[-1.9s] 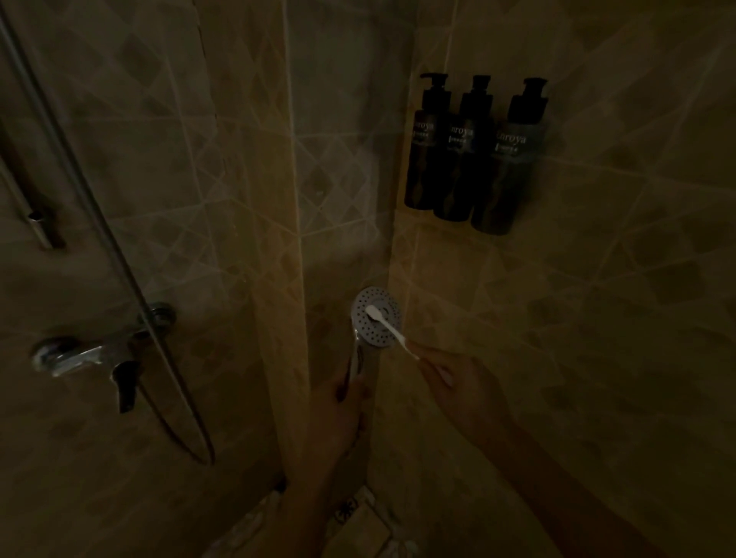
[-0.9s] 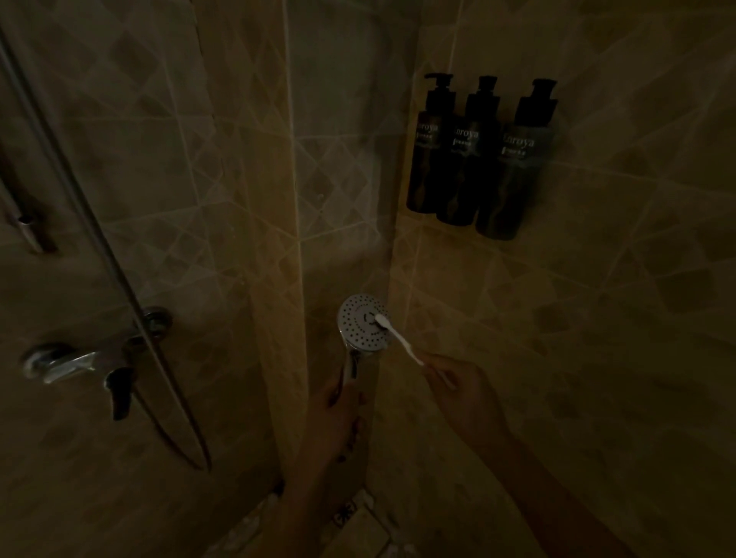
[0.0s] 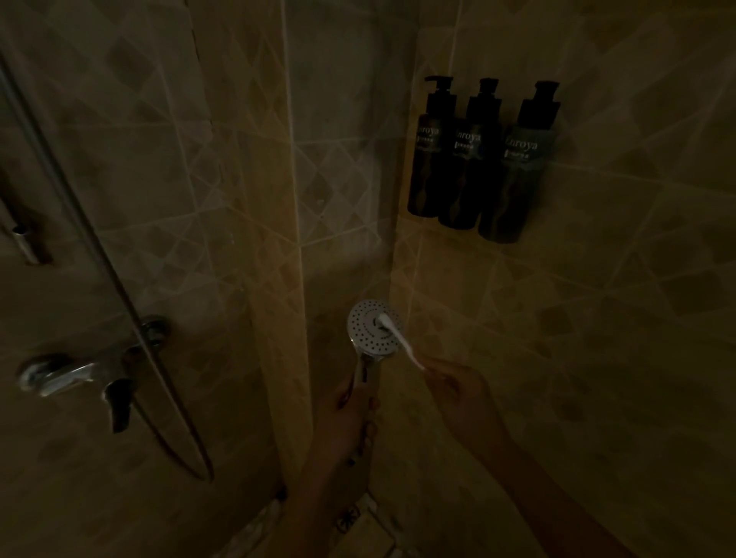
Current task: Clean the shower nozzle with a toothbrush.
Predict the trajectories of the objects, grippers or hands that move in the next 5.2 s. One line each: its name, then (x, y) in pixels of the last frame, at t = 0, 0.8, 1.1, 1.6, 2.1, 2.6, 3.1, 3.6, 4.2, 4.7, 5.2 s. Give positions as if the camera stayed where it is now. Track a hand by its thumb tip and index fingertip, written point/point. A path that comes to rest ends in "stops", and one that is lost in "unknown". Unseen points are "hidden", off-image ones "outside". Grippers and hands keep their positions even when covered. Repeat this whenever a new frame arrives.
chrome handheld shower head: (370, 347) (370, 352) (379, 353) (373, 346) (380, 347) (384, 350) (375, 353) (380, 365) (380, 361) (360, 352) (368, 352)
white toothbrush: (412, 353) (420, 354) (424, 345) (397, 347) (403, 344) (407, 343) (403, 355) (411, 349) (417, 337) (389, 360) (415, 343)
left hand: (367, 378)/(381, 396) (381, 399)/(380, 392) (387, 404)/(384, 377) (371, 379)/(377, 365) (375, 383)/(378, 365) (378, 383)/(384, 372) (370, 387)/(377, 371) (374, 397)/(386, 404) (373, 397)/(384, 389) (357, 389)/(366, 390) (363, 389)/(378, 394)
right hand: (425, 373)/(413, 356) (433, 371)/(420, 359) (437, 356)/(426, 344) (411, 359)/(398, 339) (416, 358)/(402, 339) (420, 357)/(407, 339) (419, 369)/(405, 345) (422, 368)/(414, 344) (428, 355)/(418, 335) (408, 378)/(392, 355) (428, 358)/(416, 335)

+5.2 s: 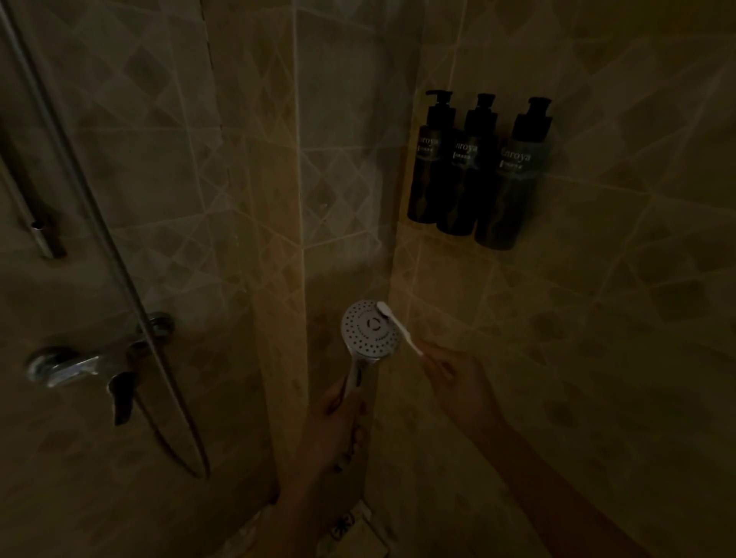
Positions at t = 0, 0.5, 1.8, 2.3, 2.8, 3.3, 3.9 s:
chrome handheld shower head: (366, 350) (358, 354) (310, 345) (212, 357) (65, 377) outside outside
white toothbrush: (412, 343) (417, 348) (366, 336) (258, 350) (110, 374) (6, 380) outside
left hand: (360, 386)/(374, 390) (354, 392)/(365, 408) (307, 385)/(317, 385) (207, 395)/(222, 411) (67, 424)/(82, 434) outside outside
right hand: (424, 358)/(412, 336) (430, 365)/(418, 352) (377, 352)/(365, 330) (278, 365)/(254, 344) (144, 389)/(112, 374) (45, 392)/(3, 379) outside

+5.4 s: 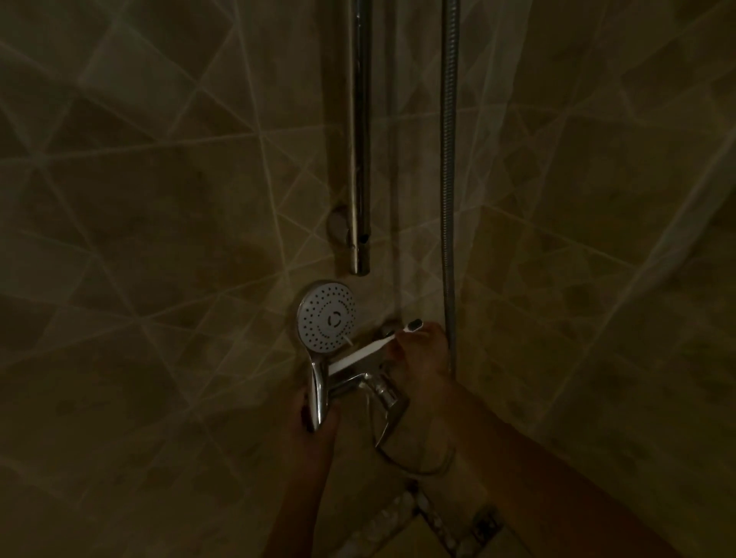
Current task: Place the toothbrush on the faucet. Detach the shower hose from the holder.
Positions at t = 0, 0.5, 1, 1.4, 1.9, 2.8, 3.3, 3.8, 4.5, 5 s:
chrome handheld shower head: (323, 343) (325, 348) (324, 349) (302, 352) (419, 230) outside outside outside outside (663, 183)
white toothbrush: (375, 346) (369, 350) (369, 352) (359, 359) stops
flexible metal shower hose: (450, 293) (450, 293) (450, 293) (450, 293) (450, 293) (413, 68) (424, 41) (430, 34) (548, 138) (526, 373)
left hand: (340, 399)/(323, 392) (339, 400)/(316, 388) (392, 385)/(370, 369) (332, 412)/(313, 391) (424, 332)/(410, 279) outside outside outside outside (583, 141)/(602, 176)
right hand: (396, 333)/(402, 329) (386, 337)/(397, 336) (383, 342)/(404, 331) (341, 384)/(339, 380) (366, 312)/(363, 296) outside outside outside outside (605, 235)/(567, 235)

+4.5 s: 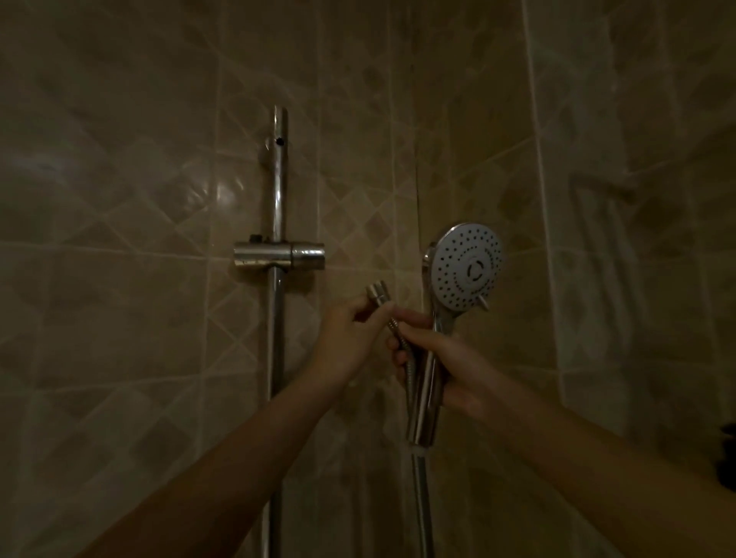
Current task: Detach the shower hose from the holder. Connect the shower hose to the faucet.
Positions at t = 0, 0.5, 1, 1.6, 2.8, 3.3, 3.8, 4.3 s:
chrome handheld shower head: (454, 301) outside outside outside outside outside outside outside
flexible metal shower hose: (423, 506) outside hidden hidden outside hidden outside outside
left hand: (392, 302)/(406, 315) (427, 530)/outside outside outside outside outside outside outside
right hand: (391, 328)/(379, 313) outside outside outside outside outside outside outside

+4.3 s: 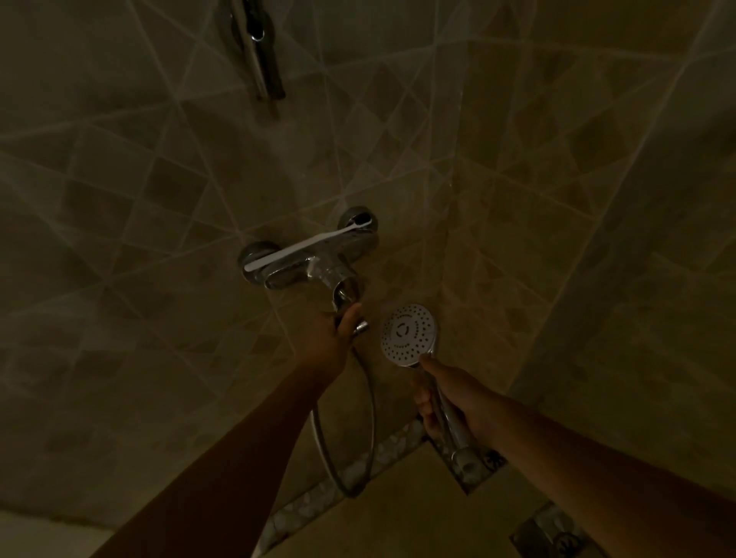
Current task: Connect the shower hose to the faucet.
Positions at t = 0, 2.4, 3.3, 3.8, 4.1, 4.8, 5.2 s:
chrome handheld shower head: (415, 353) (395, 397) (415, 383) (418, 396) (419, 394) (418, 394) (426, 394)
flexible metal shower hose: (350, 494) (322, 523) (351, 512) (362, 508) (357, 512) stops
left hand: (355, 302)/(365, 321) (354, 372)/(355, 396) (406, 384)/(398, 382) (398, 365)/(389, 371) (405, 381)/(393, 387) (403, 376)/(391, 379) (389, 375)/(380, 377)
right hand: (419, 354)/(420, 388) (400, 400)/(396, 427) (424, 378)/(414, 414) (421, 393)/(418, 429) (424, 392)/(418, 426) (419, 391)/(419, 424) (425, 391)/(426, 423)

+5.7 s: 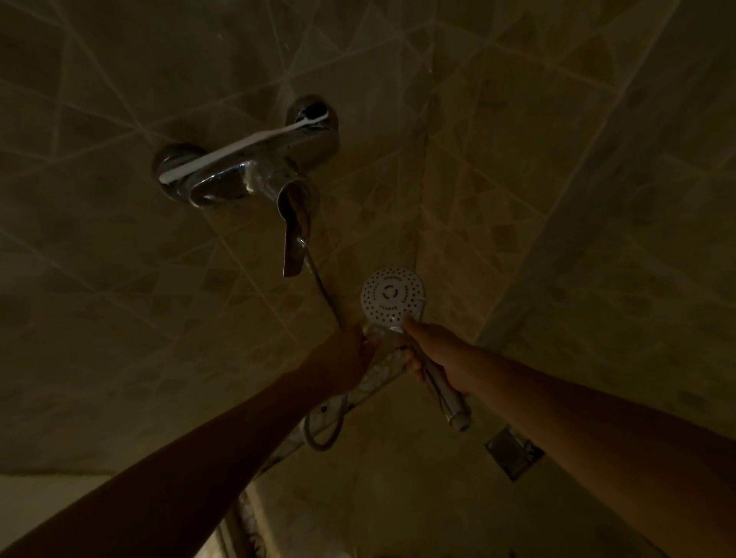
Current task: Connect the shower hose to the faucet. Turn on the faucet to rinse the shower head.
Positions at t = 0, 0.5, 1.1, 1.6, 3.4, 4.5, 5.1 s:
flexible metal shower hose: (321, 448) (320, 441) (295, 450) (314, 436) outside outside outside
left hand: (376, 335)/(366, 336) (350, 288)/(340, 289) (333, 283)/(316, 303) (355, 300)/(339, 326) outside outside outside
right hand: (401, 314)/(396, 345) (412, 312)/(399, 345) (413, 310)/(401, 345) (419, 316)/(413, 340) unknown

